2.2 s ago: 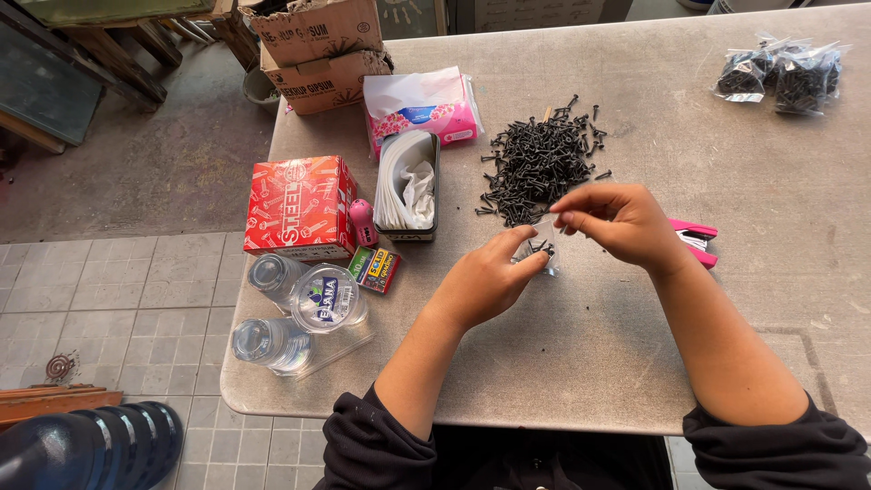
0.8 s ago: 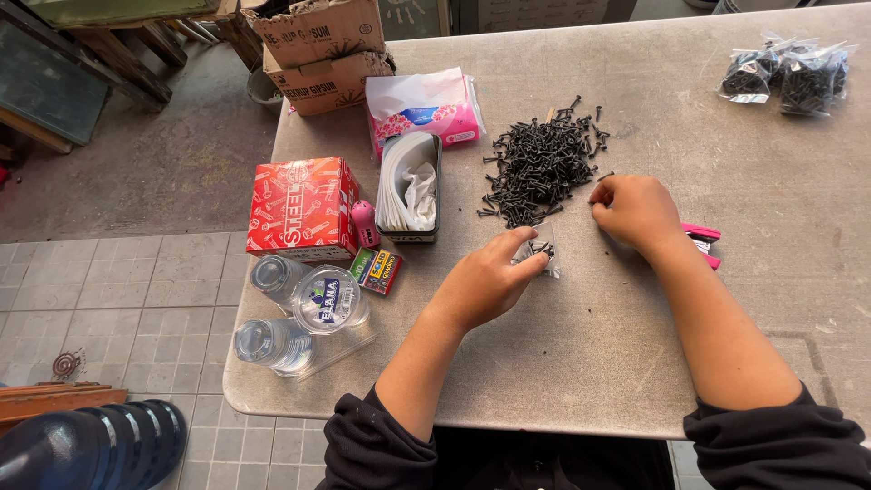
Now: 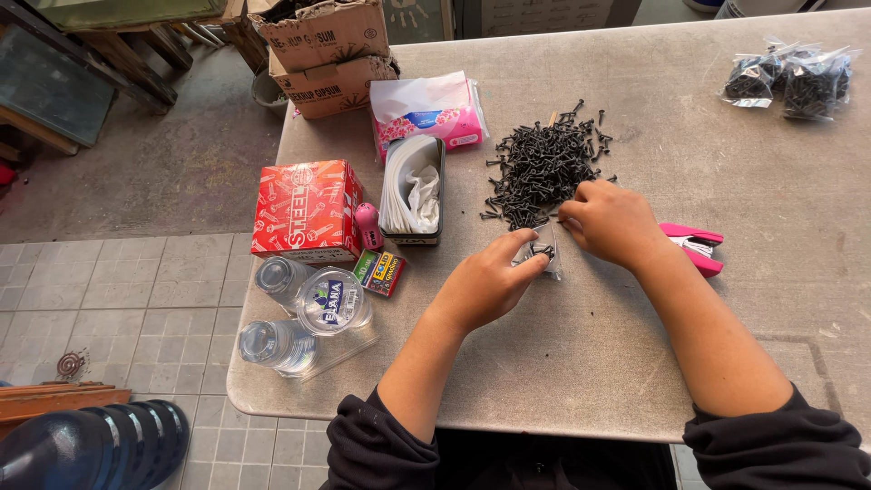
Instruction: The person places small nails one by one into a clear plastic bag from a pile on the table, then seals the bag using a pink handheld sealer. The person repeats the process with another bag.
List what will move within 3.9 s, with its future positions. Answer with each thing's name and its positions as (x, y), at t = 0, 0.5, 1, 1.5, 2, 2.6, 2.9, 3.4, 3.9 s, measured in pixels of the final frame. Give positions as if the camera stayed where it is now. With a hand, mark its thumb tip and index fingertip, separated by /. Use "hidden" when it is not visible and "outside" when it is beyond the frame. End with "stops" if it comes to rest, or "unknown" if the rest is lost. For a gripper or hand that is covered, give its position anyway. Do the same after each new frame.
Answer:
small black nail: hidden hidden hidden hidden (580, 216) (560, 226) hidden hidden hidden
right hand: (567, 221)/(568, 215) (577, 224)/(582, 219) (550, 214)/(534, 177) (593, 209)/(589, 191) (590, 223)/(583, 210) (563, 229)/(563, 214) (570, 236)/(572, 219) (577, 229)/(575, 208) (574, 242)/(579, 227)

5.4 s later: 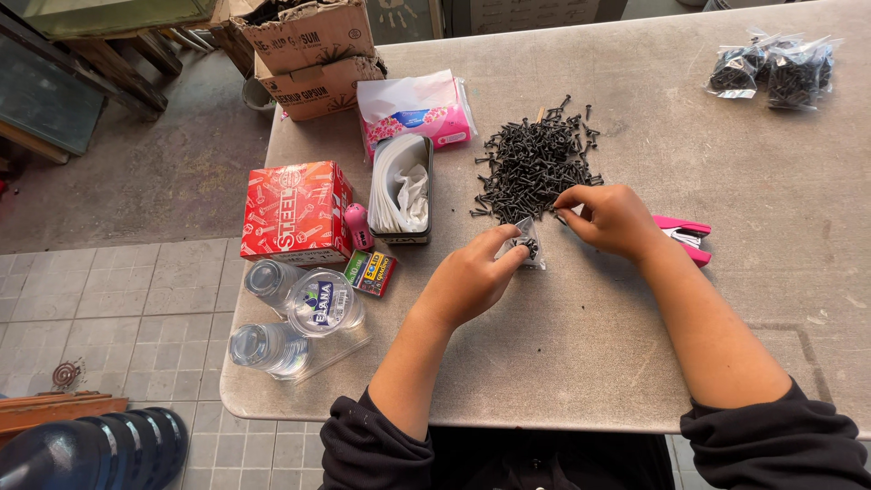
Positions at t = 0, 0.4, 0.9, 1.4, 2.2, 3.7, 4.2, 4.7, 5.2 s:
left hand: (508, 258)/(519, 257) (510, 257)/(523, 257) (508, 260)/(519, 258) (507, 260)/(520, 258) (510, 260)/(523, 258) (510, 261)/(523, 259) (510, 261)/(523, 260) (522, 264)/(532, 256) (523, 265)/(543, 257)
right hand: (565, 213)/(561, 206) (538, 230)/(540, 220) (564, 218)/(560, 201) (566, 217)/(564, 208) (556, 222)/(550, 214) (576, 210)/(568, 205) (572, 237)/(576, 228) (573, 197)/(572, 189) (574, 216)/(579, 211)

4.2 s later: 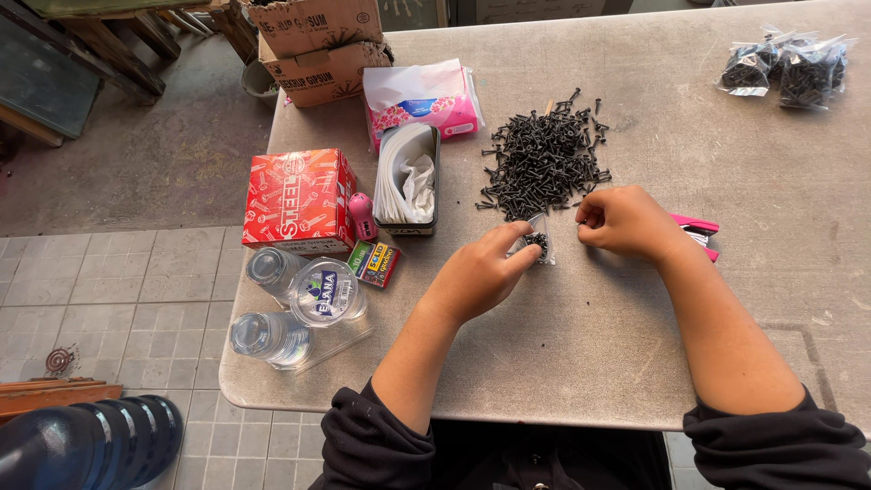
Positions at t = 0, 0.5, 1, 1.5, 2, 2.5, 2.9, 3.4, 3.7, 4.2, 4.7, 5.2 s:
small clear plastic bag: (536, 244) (538, 241) (540, 241) (540, 243) (546, 245) (562, 287) (557, 257) (551, 253) (553, 241) stops
left hand: (518, 256)/(532, 254) (529, 259)/(540, 251) (531, 259)/(551, 252) (525, 257)/(536, 251) (526, 251)/(534, 252) (557, 289)/(545, 283) (537, 257)/(536, 257) (528, 262)/(529, 261) (536, 261)/(546, 253) stops
right hand: (579, 233)/(584, 224) (583, 192)/(581, 184) (582, 212)/(587, 206) (579, 208)/(575, 199) (562, 260)/(555, 245) (588, 275)/(591, 278) (582, 258)/(583, 261) (577, 269)/(571, 258) (593, 251)/(611, 243) (600, 205)/(602, 197) (605, 206)/(595, 191) (595, 204)/(602, 196)

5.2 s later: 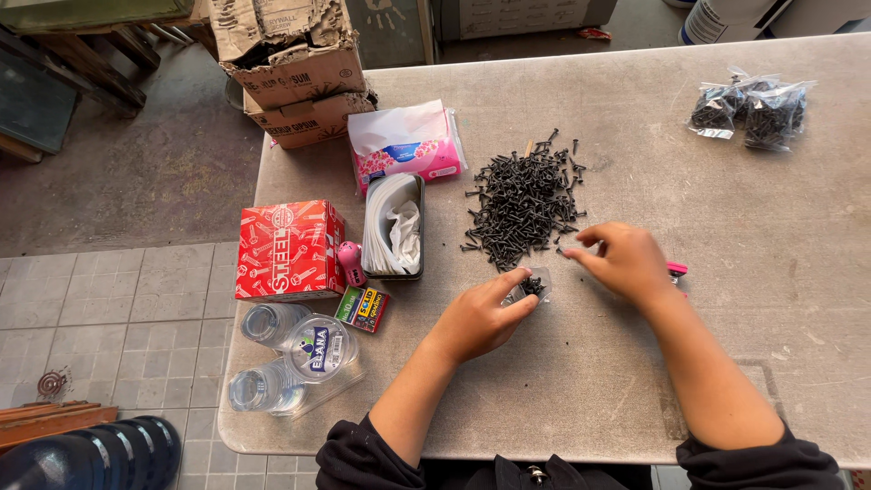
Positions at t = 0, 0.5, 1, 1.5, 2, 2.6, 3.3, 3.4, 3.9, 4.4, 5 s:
right hand: (572, 249)/(579, 240) (562, 245)/(560, 242) (601, 228)/(600, 215) (572, 231)/(571, 225) (570, 240)/(569, 233) (555, 270)/(548, 267) (575, 252)/(577, 239) (570, 255)/(572, 238) (589, 240)/(589, 226) (551, 243)/(553, 236) (544, 274)/(541, 259)

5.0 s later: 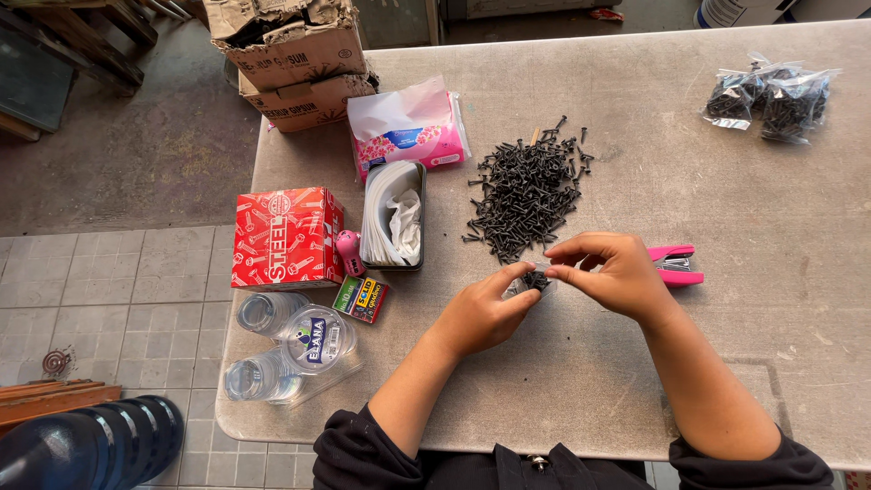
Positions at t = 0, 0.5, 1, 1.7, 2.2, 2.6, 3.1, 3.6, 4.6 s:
left hand: (524, 300)/(535, 298) (524, 302)/(535, 300) (522, 302)/(536, 299) (509, 306)/(520, 304) stops
right hand: (550, 270)/(547, 254) (548, 249)/(548, 241) (557, 269)/(554, 258) (547, 253)/(548, 245) (548, 263)/(543, 258) (556, 270)/(552, 255) (553, 259)/(555, 252) (562, 238)/(564, 232) (545, 274)/(541, 264)

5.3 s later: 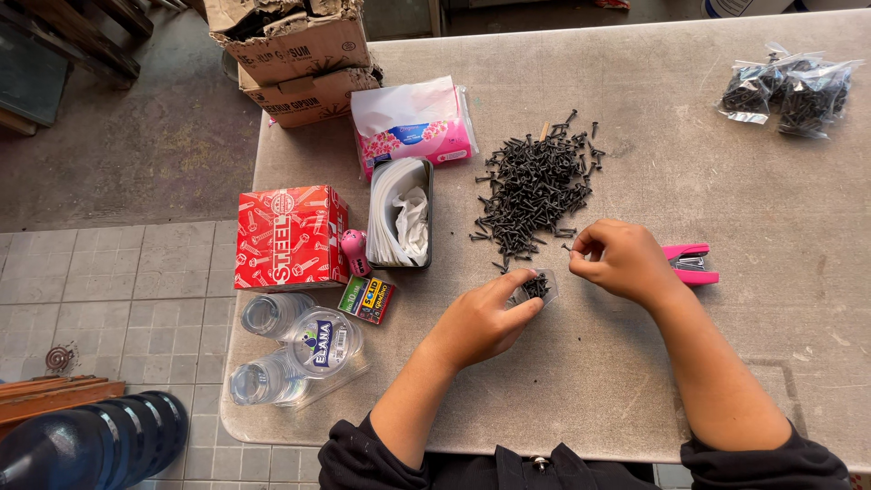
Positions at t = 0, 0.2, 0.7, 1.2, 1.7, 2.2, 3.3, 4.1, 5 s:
small black nail: (568, 249) (549, 274) hidden hidden hidden hidden hidden hidden hidden
small black nail: hidden hidden (561, 237) (563, 270) hidden hidden hidden hidden hidden
right hand: (573, 255)/(580, 252) (557, 279)/(556, 272) (568, 240)/(577, 239) (562, 277)/(568, 271) (553, 231)/(559, 198) (585, 229)/(578, 214) (582, 240)/(576, 225) (565, 243)/(564, 237) (579, 250)/(581, 247)

